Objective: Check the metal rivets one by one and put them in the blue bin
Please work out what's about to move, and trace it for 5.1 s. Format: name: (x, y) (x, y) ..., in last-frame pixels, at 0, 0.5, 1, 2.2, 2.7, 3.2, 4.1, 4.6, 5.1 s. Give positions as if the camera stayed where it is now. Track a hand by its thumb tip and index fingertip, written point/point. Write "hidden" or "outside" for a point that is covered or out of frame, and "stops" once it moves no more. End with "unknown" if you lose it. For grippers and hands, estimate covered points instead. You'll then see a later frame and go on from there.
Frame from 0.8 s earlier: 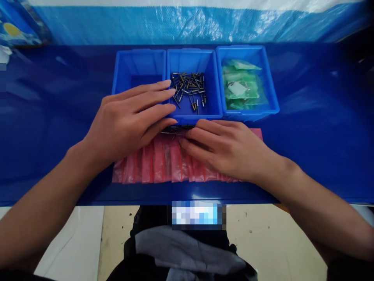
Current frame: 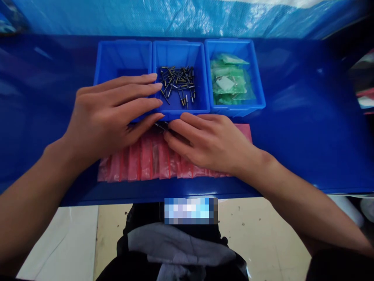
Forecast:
metal blind rivet: hidden (170, 124) (171, 118) (171, 113) hidden hidden hidden hidden hidden
metal blind rivet: hidden hidden hidden hidden hidden (175, 121) (173, 111) (170, 116) (172, 114)
left hand: (156, 118)/(166, 104) (162, 128)/(172, 104) (155, 124)/(155, 116) (151, 125)/(153, 113) (155, 118)/(165, 109) (162, 135)/(176, 109) (146, 129)/(163, 107) (150, 130)/(157, 114) (151, 126)/(161, 113)
right hand: (175, 134)/(170, 135) (181, 120)/(174, 131) (181, 119)/(180, 122) (185, 115)/(189, 111) (194, 130)/(182, 133) (198, 109)/(173, 128) (185, 114)/(188, 105) (180, 120)/(181, 107) (180, 121)/(180, 110)

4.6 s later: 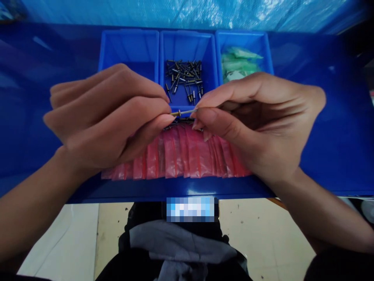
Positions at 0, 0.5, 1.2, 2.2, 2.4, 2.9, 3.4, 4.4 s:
left hand: (159, 127)/(167, 110) (160, 122)/(171, 108) (164, 111)/(174, 99) (166, 135)/(186, 104) (156, 131)/(175, 107) (161, 131)/(173, 114) (162, 126)/(164, 111) (161, 114)/(175, 104)
right hand: (194, 117)/(201, 102) (194, 118)/(200, 105) (197, 132)/(186, 132) (201, 117)/(184, 124) (206, 118)/(200, 108) (168, 154)/(170, 73) (205, 122)/(205, 104) (185, 137)/(173, 135)

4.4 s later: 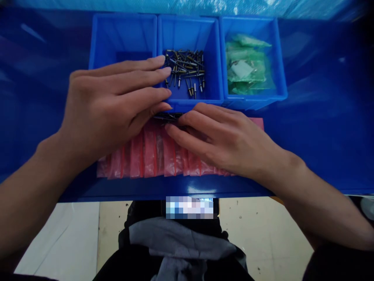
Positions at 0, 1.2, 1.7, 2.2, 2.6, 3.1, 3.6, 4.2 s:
metal blind rivet: hidden (182, 99) (182, 104) (182, 108) hidden hidden hidden hidden
left hand: (159, 109)/(175, 97) (177, 117)/(174, 98) (171, 110)/(166, 106) (171, 125)/(168, 119) (157, 118)/(174, 98) (160, 120)/(175, 97) (159, 111)/(175, 97) (156, 110)/(173, 96)
right hand: (186, 134)/(173, 131) (205, 107)/(199, 98) (207, 106)/(202, 96) (204, 113)/(202, 95) (223, 94)/(193, 79) (193, 126)/(181, 124) (193, 127)/(184, 124) (202, 122)/(189, 121)

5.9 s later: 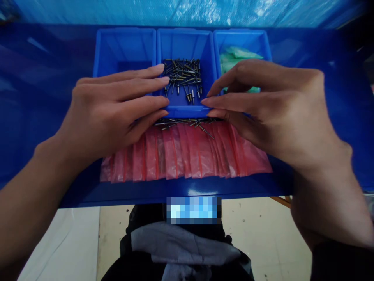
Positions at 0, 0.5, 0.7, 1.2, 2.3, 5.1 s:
left hand: (160, 115)/(171, 104) (159, 114)/(173, 102) (159, 115)/(172, 103) (163, 128)/(184, 105) (174, 146)/(187, 87) (161, 120)/(173, 96)
right hand: (218, 102)/(200, 112) (205, 128)/(193, 133) (202, 127)/(194, 136) (187, 123)/(176, 117) unknown

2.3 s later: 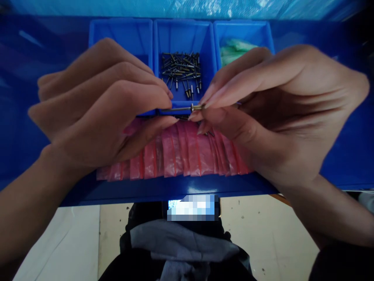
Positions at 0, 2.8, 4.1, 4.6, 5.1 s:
left hand: (171, 142)/(185, 80) (159, 117)/(171, 92) (162, 113)/(170, 92) (159, 119)/(168, 106) (153, 125)/(165, 109)

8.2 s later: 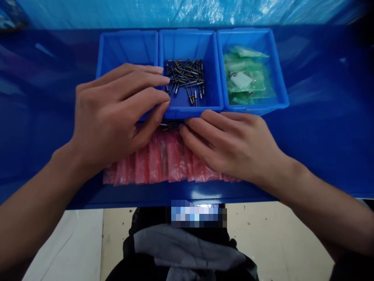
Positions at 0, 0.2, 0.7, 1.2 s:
left hand: (157, 106)/(170, 103) (159, 108)/(171, 103) (164, 115)/(170, 104) (155, 117)/(182, 107)
right hand: (195, 134)/(191, 134) (201, 127)/(197, 131) (205, 129)/(199, 138) (198, 133)/(193, 138)

